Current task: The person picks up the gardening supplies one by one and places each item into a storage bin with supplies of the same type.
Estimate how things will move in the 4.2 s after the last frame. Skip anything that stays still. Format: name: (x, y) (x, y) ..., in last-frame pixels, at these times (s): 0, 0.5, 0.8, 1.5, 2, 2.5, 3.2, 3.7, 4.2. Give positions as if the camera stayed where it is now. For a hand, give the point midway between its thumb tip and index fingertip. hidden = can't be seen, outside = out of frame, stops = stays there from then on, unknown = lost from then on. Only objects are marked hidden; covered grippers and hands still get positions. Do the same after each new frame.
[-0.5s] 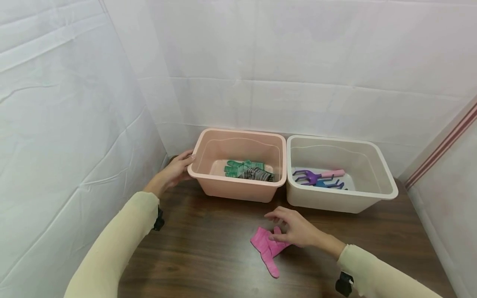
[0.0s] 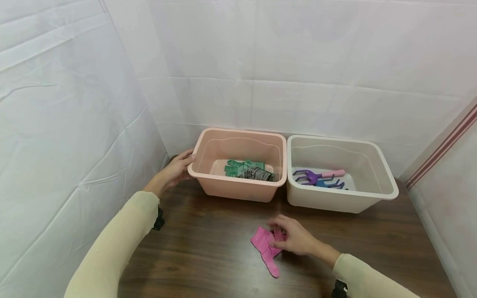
pink gardening glove: (268, 246) (268, 245) (267, 245) (267, 245) (268, 242) (269, 240) (268, 227) (267, 220) hidden
right hand: (262, 230) (261, 237) (260, 238) (260, 237) (261, 234) (263, 232) (264, 220) (263, 213) unknown

